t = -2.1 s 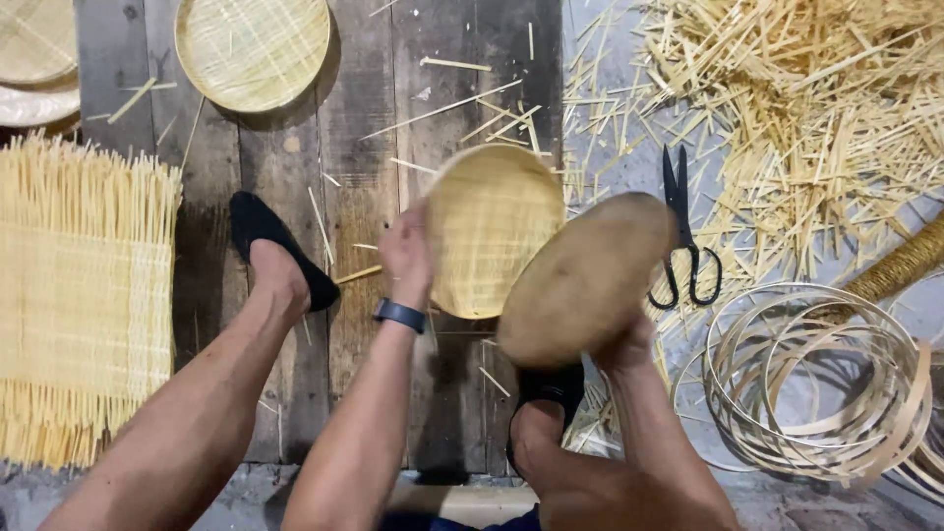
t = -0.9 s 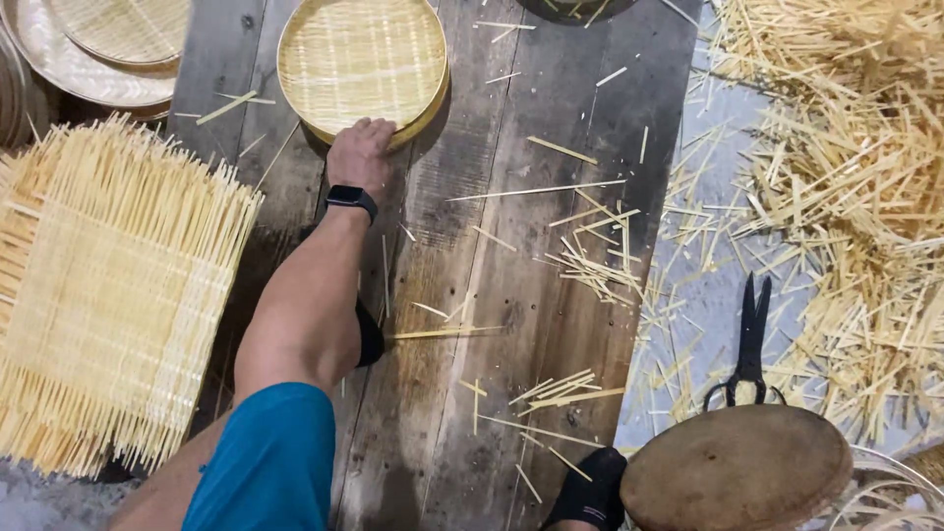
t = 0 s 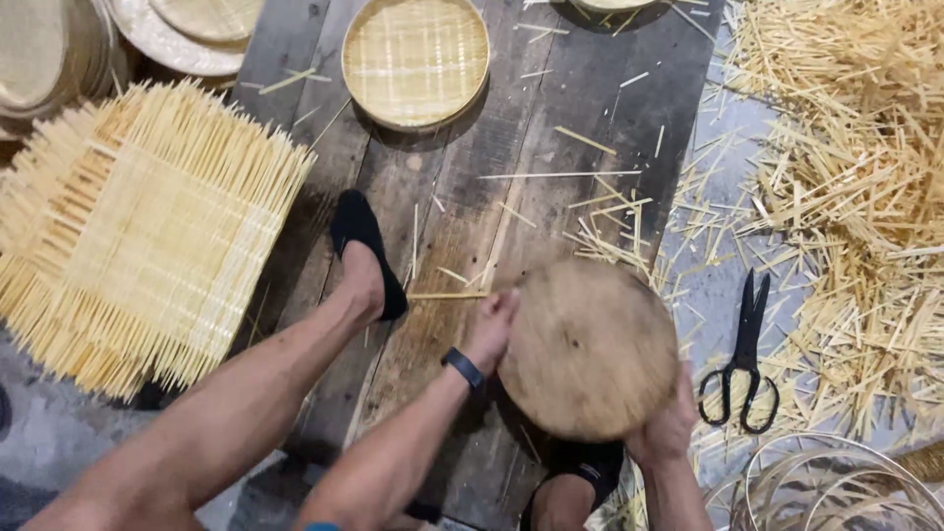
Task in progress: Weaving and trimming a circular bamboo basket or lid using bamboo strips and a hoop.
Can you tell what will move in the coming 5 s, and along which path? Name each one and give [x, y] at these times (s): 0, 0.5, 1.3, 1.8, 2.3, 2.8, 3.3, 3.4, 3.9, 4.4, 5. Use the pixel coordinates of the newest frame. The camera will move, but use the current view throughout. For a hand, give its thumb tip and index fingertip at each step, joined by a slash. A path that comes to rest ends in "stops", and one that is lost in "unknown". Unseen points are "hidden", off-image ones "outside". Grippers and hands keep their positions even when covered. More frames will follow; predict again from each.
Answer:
round wooden mold: [587, 350] [565, 341] [559, 344] [577, 330] hidden hidden hidden hidden hidden hidden hidden
woven bamboo mat: [170, 248] [170, 248] [170, 248] [158, 239] [589, 309] [600, 332] [603, 325] [603, 329] [600, 308] [600, 312] [615, 333]
left hand: [520, 303]/[521, 317] [436, 151]/[426, 112] [376, 175]/[358, 120] [226, 273]/[196, 257] [555, 421]/[595, 403] [540, 350]/[509, 302] [547, 350]/[519, 307] [546, 348]/[516, 301] [569, 401]/[608, 350] [554, 366]/[604, 349] [639, 390]/[636, 326]
right hand: [675, 373]/[640, 342] [615, 415]/[601, 413] [614, 414]/[601, 414] [629, 401]/[618, 397] [737, 392]/[685, 372] [700, 399]/[723, 384] [626, 392]/[670, 366] [627, 392]/[671, 368] [702, 404]/[752, 390] outside outside

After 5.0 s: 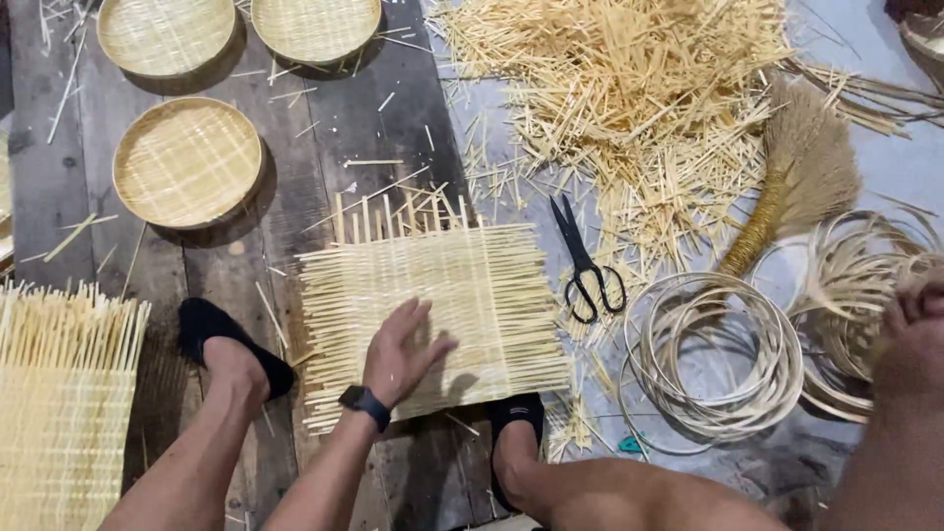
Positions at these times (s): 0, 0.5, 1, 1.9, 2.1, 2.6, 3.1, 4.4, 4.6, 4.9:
thin bamboo hoop: hidden [474, 250] [450, 326] [452, 433] [492, 437] [411, 329] [391, 273] [411, 311] [417, 315] [427, 321]
left hand: [451, 350]/[427, 306] [338, 246]/[374, 243] [355, 275]/[365, 309] [315, 257]/[361, 351] [337, 283]/[368, 365] [293, 270]/[345, 285] [235, 265]/[270, 278] [344, 331]/[334, 320] [349, 337]/[341, 328] [362, 340]/[355, 334]
right hand: [866, 268]/[856, 287] [599, 215]/[570, 246] [492, 220]/[500, 248] [357, 345]/[371, 341] [385, 348]/[387, 353] [438, 219]/[444, 190] [522, 201]/[513, 249] [474, 290]/[480, 281] [481, 296]/[489, 290] [488, 298]/[497, 290]

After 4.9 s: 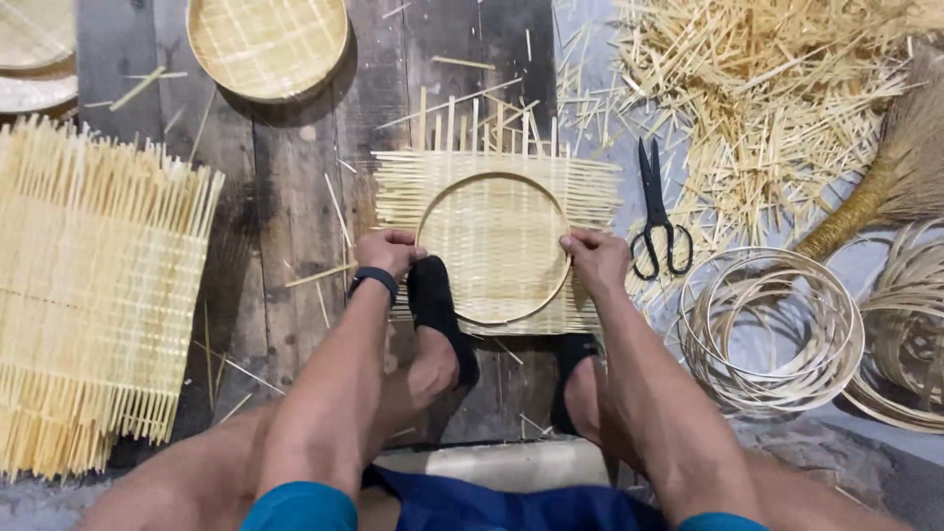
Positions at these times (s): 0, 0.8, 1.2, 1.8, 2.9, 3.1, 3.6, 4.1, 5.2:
woven bamboo mat: [494, 240] [495, 221] [509, 199] [508, 194] [491, 223] [493, 214] [484, 218] [550, 188] [536, 183]
thin bamboo hoop: [493, 248] [489, 250] [503, 238] [498, 237] [482, 253] [484, 249] [478, 255] [504, 205] hidden
black scissors: [656, 217] [656, 217] [656, 217] [656, 217] [656, 217] [656, 217] [656, 217] [656, 217] [612, 257]
left hand: [420, 251]/[413, 243] [430, 219]/[415, 220] [501, 175]/[499, 168] [498, 165]/[497, 161] [487, 162]/[473, 174] [484, 156]/[469, 162] [421, 179]/[424, 200] [491, 167]/[459, 157] [512, 240]/[506, 181]
right hand: [564, 240]/[574, 235] [527, 248]/[552, 211] [481, 304]/[472, 256] [458, 310]/[463, 262] [525, 180]/[523, 206] [515, 149]/[513, 150] [425, 162]/[458, 188] [686, 226]/[693, 220] [609, 284]/[632, 279]

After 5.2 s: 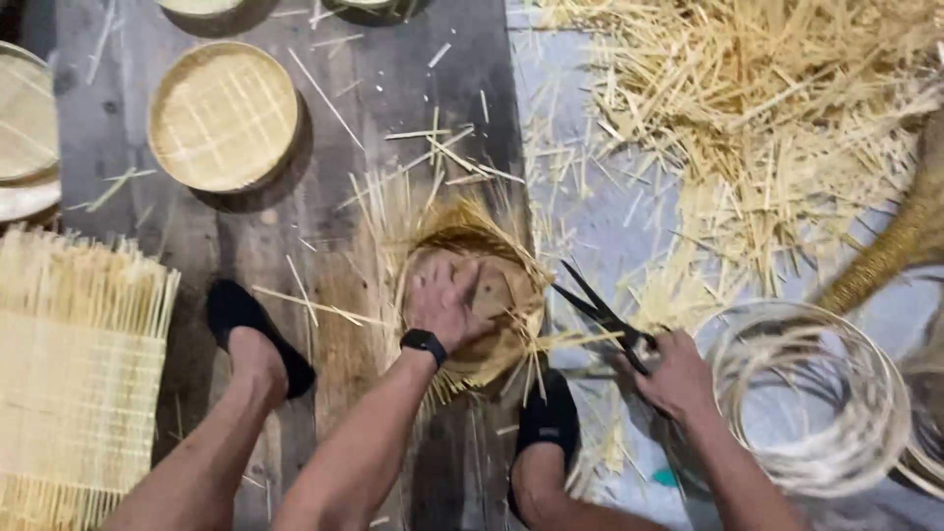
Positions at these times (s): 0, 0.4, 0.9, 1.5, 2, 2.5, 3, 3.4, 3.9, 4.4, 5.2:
round wooden mold: [472, 307] [472, 304] [466, 313] [459, 302] [464, 307] [468, 304] [463, 308] [459, 315] [452, 314] [451, 313] [461, 319]
woven bamboo mat: [469, 295] [471, 299] [466, 310] [457, 302] [462, 307] [467, 304] [463, 308] [459, 315] [452, 314] [451, 313] [461, 319]
black scissors: [612, 322] [564, 278] [558, 266] [553, 265] [555, 295] [541, 263] [526, 257] [509, 256] [514, 256] [511, 260] [503, 258]
left hand: [490, 317]/[474, 254] [494, 320]/[471, 263] [488, 340]/[474, 277] [505, 347]/[473, 262] [509, 323]/[473, 275] [506, 341]/[485, 281] [487, 354]/[486, 290] [495, 324]/[433, 266] [480, 346]/[454, 267] [465, 343]/[436, 271] [457, 353]/[476, 296]
right hand: [615, 351]/[646, 338] [583, 300]/[610, 292] [584, 279]/[598, 266] [581, 291]/[602, 279] [583, 318]/[602, 323] [573, 291]/[599, 283] [563, 281]/[581, 264] [556, 282]/[577, 264] [577, 270]/[583, 256] [569, 270]/[577, 265] [559, 284]/[570, 263]

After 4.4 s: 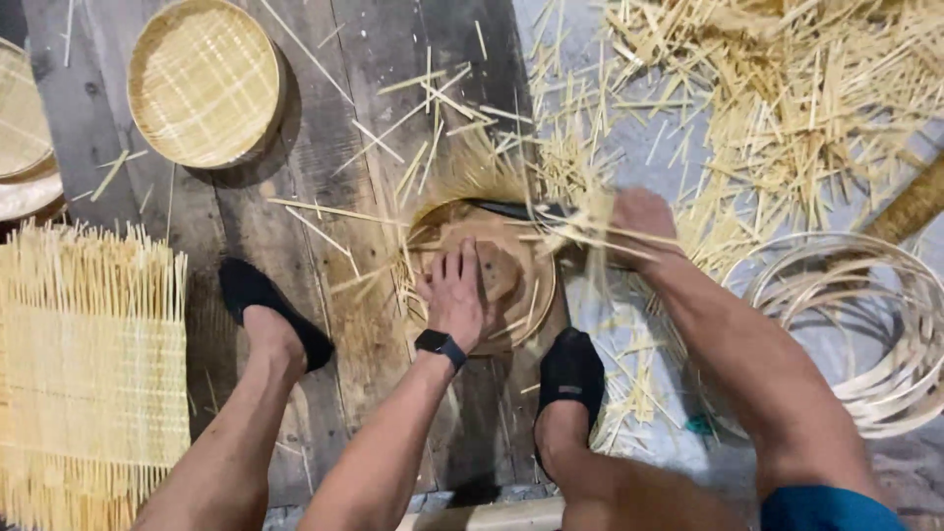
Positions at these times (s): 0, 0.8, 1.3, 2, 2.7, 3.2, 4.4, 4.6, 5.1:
round wooden mold: [481, 276] [491, 282] [488, 278] [478, 278] [489, 283] [485, 287] [508, 278] [509, 289] [515, 287]
woven bamboo mat: [481, 276] [492, 283] [486, 280] [476, 279] [488, 285] [485, 288] [509, 277] [511, 287] [516, 287]
black scissors: [543, 214] [534, 214] [530, 217] [553, 220] [550, 218] [696, 150] [707, 180] [703, 205] [703, 205]
left hand: [498, 306]/[462, 233] [489, 318]/[506, 257] [527, 280]/[464, 234] [510, 314]/[480, 238] [496, 329]/[522, 254] [481, 332]/[524, 269] [498, 196]/[486, 193] [546, 213]/[528, 210] [443, 234]/[441, 247]
right hand: [607, 221]/[616, 215] [596, 238]/[609, 214] [589, 235]/[609, 206] [614, 234]/[634, 215] [605, 198]/[602, 198] [679, 175]/[670, 184] [648, 241]/[677, 228] [576, 264]/[585, 266] [592, 288]/[591, 286]

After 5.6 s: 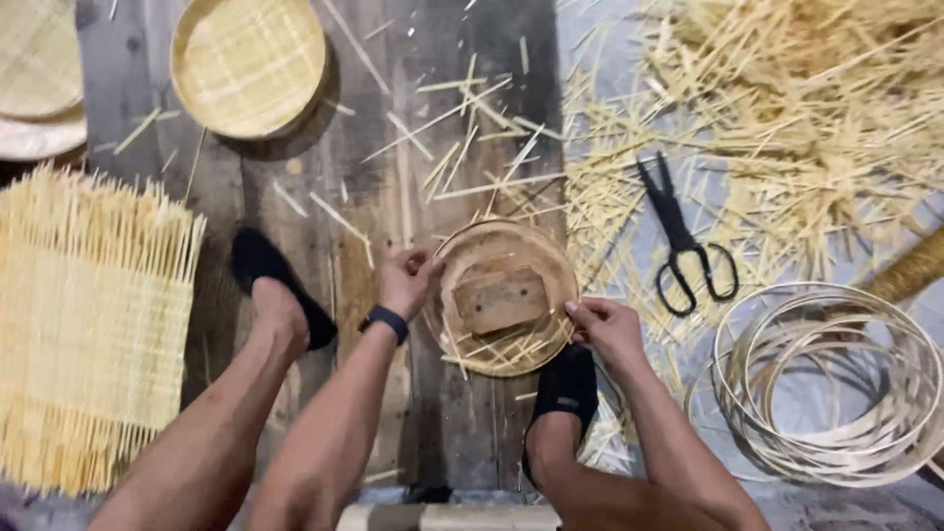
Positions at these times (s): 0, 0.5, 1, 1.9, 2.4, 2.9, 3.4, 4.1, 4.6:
round wooden mold: [499, 298] [498, 276] [499, 251] [502, 268] [650, 267] [625, 274] [492, 257] [472, 246] [459, 301]
woven bamboo mat: [499, 298] [498, 277] [500, 252] [478, 261] [223, 47] [221, 35] [214, 40] [214, 40] hidden
woven bamboo mat: [86, 332] [86, 332] [86, 332] [86, 332] [86, 332] [86, 332] [86, 332] [94, 296] [309, 158]
left hand: [435, 263]/[429, 264] [450, 311]/[457, 312] [476, 324]/[484, 329] [454, 237]/[453, 225] [252, 117]/[273, 117] [260, 112]/[276, 132] [427, 243]/[449, 244] [196, 331]/[156, 317] [348, 310]/[341, 273]
right hand: [569, 306]/[569, 313] [563, 305]/[563, 314] [554, 308]/[552, 317] [504, 312]/[518, 252] [695, 308]/[710, 262] [662, 315]/[690, 267] [582, 243]/[555, 231] [567, 277]/[560, 280] [642, 226]/[576, 236]

